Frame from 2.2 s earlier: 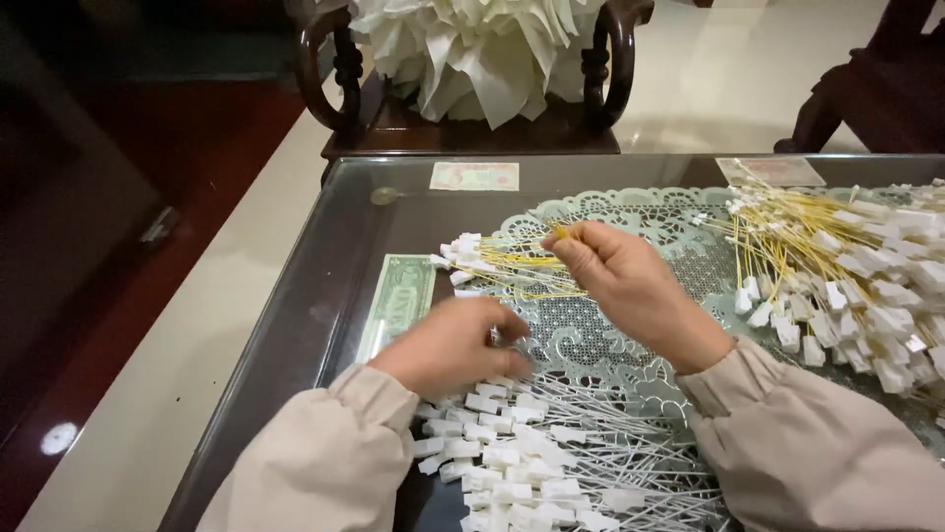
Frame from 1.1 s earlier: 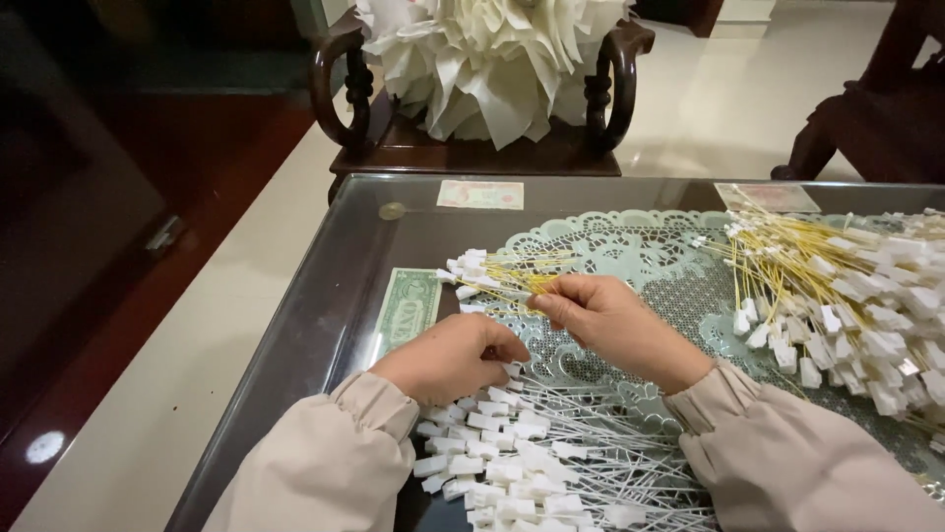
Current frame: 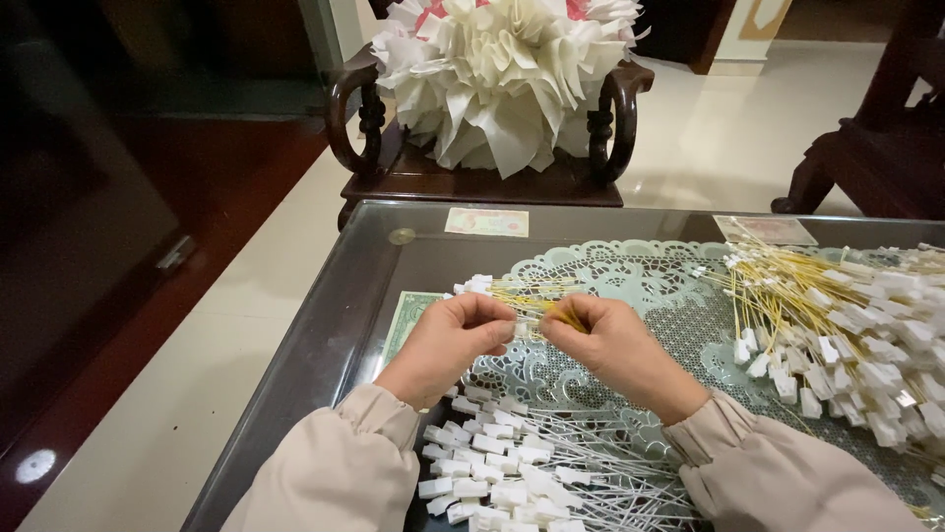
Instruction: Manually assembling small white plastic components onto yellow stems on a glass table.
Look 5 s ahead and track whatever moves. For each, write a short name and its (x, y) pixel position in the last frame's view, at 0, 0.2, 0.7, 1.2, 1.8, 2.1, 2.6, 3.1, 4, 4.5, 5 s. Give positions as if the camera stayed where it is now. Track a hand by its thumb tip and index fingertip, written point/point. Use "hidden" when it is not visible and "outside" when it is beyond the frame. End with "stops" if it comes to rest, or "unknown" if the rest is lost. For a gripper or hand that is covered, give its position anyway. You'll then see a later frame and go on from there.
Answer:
small bunch of yellow wires: (563, 315) (570, 313) (573, 313) (567, 314) (559, 319) (569, 287) (560, 293) (542, 312) (551, 315) stops
white plastic connector with wire: (518, 328) (511, 320) (507, 317) (515, 323) (522, 331) (474, 310) hidden hidden hidden hidden hidden
left hand: (512, 329)/(514, 317) (501, 321)/(506, 306) (496, 317)/(504, 302) (505, 322)/(510, 305) (512, 327)/(515, 314) (468, 317)/(466, 296) (519, 421)/(520, 415) (507, 350)/(517, 333) (514, 323)/(517, 318) stops
right hand: (545, 332)/(539, 339) (548, 329)/(543, 334) (552, 328)/(547, 340) (548, 331)/(545, 348) (541, 330)/(545, 357) (569, 290)/(551, 297) (561, 294)/(551, 310) (539, 320)/(535, 343) (538, 331)/(532, 333) (540, 325)/(537, 331) (543, 325)/(534, 334)

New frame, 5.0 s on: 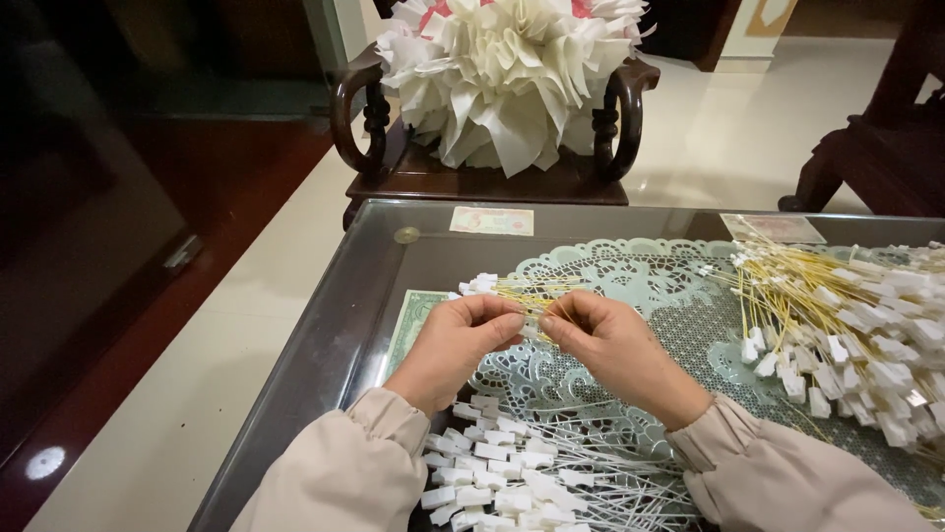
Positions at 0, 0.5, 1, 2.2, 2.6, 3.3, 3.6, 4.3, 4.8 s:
white plastic connector with wire: (529, 324) (529, 325) (526, 324) (509, 311) (512, 315) (525, 324) (509, 318) hidden hidden
left hand: (524, 319)/(525, 312) (525, 318)/(527, 314) (519, 315)/(521, 312) (499, 311)/(504, 296) (500, 313)/(508, 299) (514, 322)/(520, 310) (500, 318)/(504, 304) (499, 414)/(505, 406) (503, 366)/(512, 347)
right hand: (548, 324)/(540, 333) (545, 319)/(537, 327) (543, 318)/(542, 325) (556, 327)/(554, 338) (558, 323)/(550, 332) (545, 332)/(535, 336) (561, 301)/(542, 303) (557, 302)/(544, 315) (542, 325)/(531, 330)

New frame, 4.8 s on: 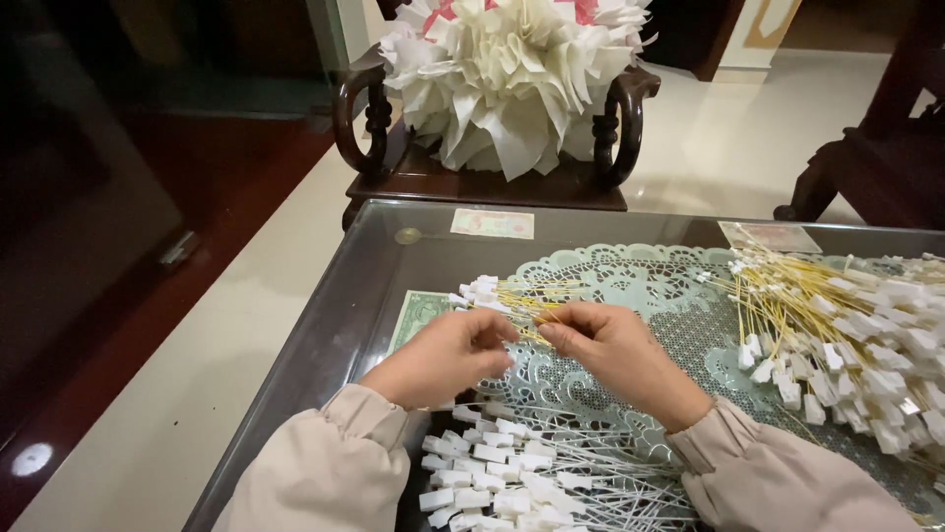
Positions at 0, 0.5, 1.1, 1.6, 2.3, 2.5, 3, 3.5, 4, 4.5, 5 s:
small bunch of yellow wires: (548, 315) (541, 316) (563, 318) (568, 319) (568, 320) (564, 319) (558, 321) (550, 322) (555, 302) (543, 322) (531, 334)
white plastic connector with wire: (511, 344) (513, 323) (503, 321) (506, 324) (509, 325) (512, 328) (519, 328) (519, 332) (482, 324) hidden hidden
white plastic connector with wire: hidden (441, 402) (441, 402) (441, 402) (441, 402) (441, 402) (441, 402) (441, 402) (441, 402) (446, 400) (510, 341)
left hand: (504, 366)/(513, 347) (509, 323)/(512, 326) (499, 313)/(504, 309) (503, 309)/(509, 312) (504, 307)/(507, 312) (509, 309)/(512, 314) (513, 312)/(516, 317) (512, 314)/(514, 317) (482, 320)/(480, 314) (443, 405)/(445, 389) (510, 352)/(509, 338)
right hand: (543, 326)/(532, 332) (541, 323)/(527, 330) (548, 336)/(542, 345) (552, 331)/(547, 345) (552, 330)/(545, 341) (548, 335)/(540, 343) (549, 332)/(539, 338) (542, 332)/(536, 341) (557, 301)/(543, 305) (536, 339)/(534, 344) (529, 349)/(523, 353)

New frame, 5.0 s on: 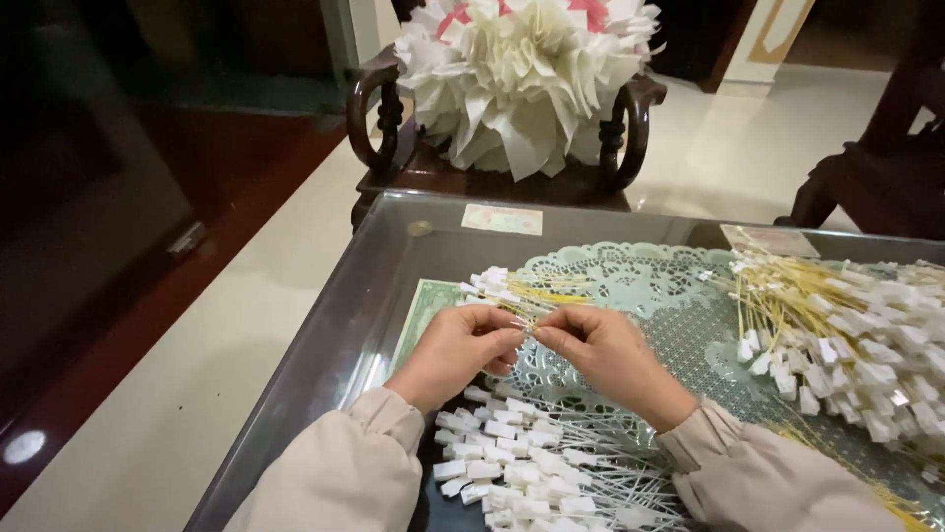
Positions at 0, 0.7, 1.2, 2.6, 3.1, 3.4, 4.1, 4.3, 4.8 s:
small bunch of yellow wires: (542, 322) (544, 320) (561, 331) (554, 338) (569, 297) (567, 294) (544, 324) (545, 325) (550, 330)
white plastic connector with wire: (523, 327) (519, 326) (513, 333) (515, 334) (512, 297) hidden hidden hidden hidden
left hand: (522, 338)/(520, 327) (516, 330)/(521, 330) (506, 327)/(519, 322) (516, 334)/(520, 313) (499, 318)/(500, 292) (500, 363)/(505, 333) (498, 336)/(501, 319) (499, 330)/(502, 313) (505, 332)/(509, 317)
right hand: (541, 336)/(534, 339) (541, 335)/(532, 338) (546, 341)/(541, 341) (538, 343)/(531, 347) (560, 299)/(551, 298) (564, 293)/(553, 289) (546, 334)/(537, 338) stops

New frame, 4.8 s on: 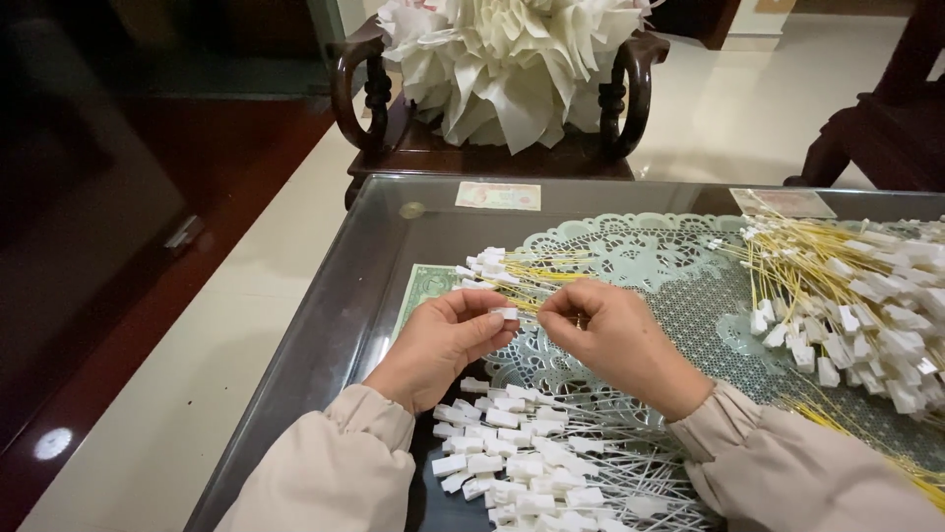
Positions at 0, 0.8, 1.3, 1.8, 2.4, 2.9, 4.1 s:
left hand: (502, 316)/(506, 300) (502, 312)/(506, 305) (503, 312)/(507, 306) (509, 318)/(512, 312) (511, 310)/(511, 302) (504, 346)/(510, 332) (500, 349)/(510, 340)
right hand: (548, 318)/(539, 327) (544, 322)/(536, 324) (543, 323)/(535, 329) (540, 325)/(533, 327) (536, 315)/(526, 319) (552, 329)/(547, 321) (811, 480)/(837, 458)

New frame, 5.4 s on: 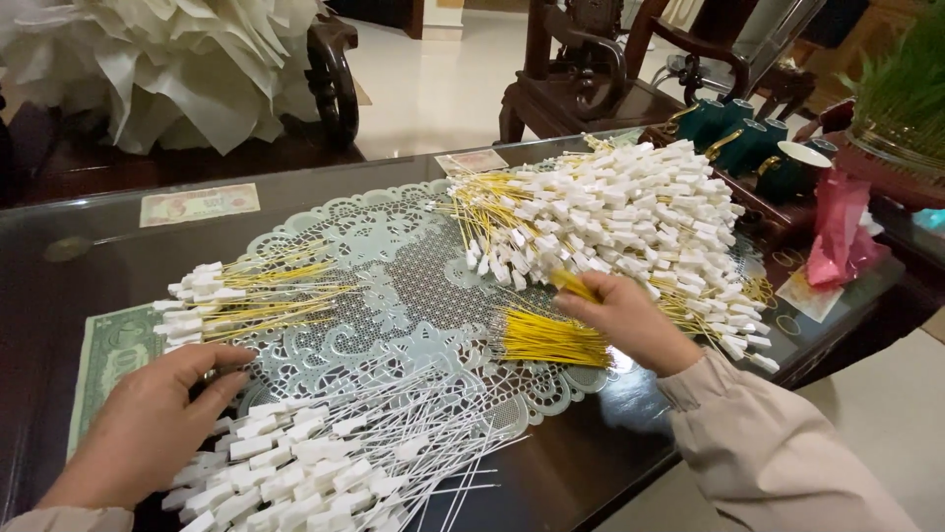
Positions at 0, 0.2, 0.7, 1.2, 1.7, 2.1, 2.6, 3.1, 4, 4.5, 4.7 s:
thick bunch of yellow wires: (576, 287) (588, 281) (619, 279) (590, 346) (588, 346) (600, 293) (315, 266) (303, 289) (310, 288) stops
white plastic connector with wire: hidden hidden hidden hidden hidden hidden hidden (286, 406) (243, 341) stops
left hand: (241, 378)/(254, 364) (239, 378)/(257, 365) (241, 380)/(256, 366) (243, 380)/(257, 364) (243, 381)/(257, 366) (249, 372)/(264, 357) (224, 388)/(241, 366) (275, 413)/(284, 404) (220, 331)/(252, 327) stops
right hand: (558, 302)/(562, 314) (571, 298)/(566, 309) (604, 296)/(587, 300) (580, 384)/(598, 372) (588, 372)/(597, 372) (596, 313)/(605, 337) (307, 298)/(328, 324) (289, 324)/(293, 336) (293, 324)/(301, 339) stops

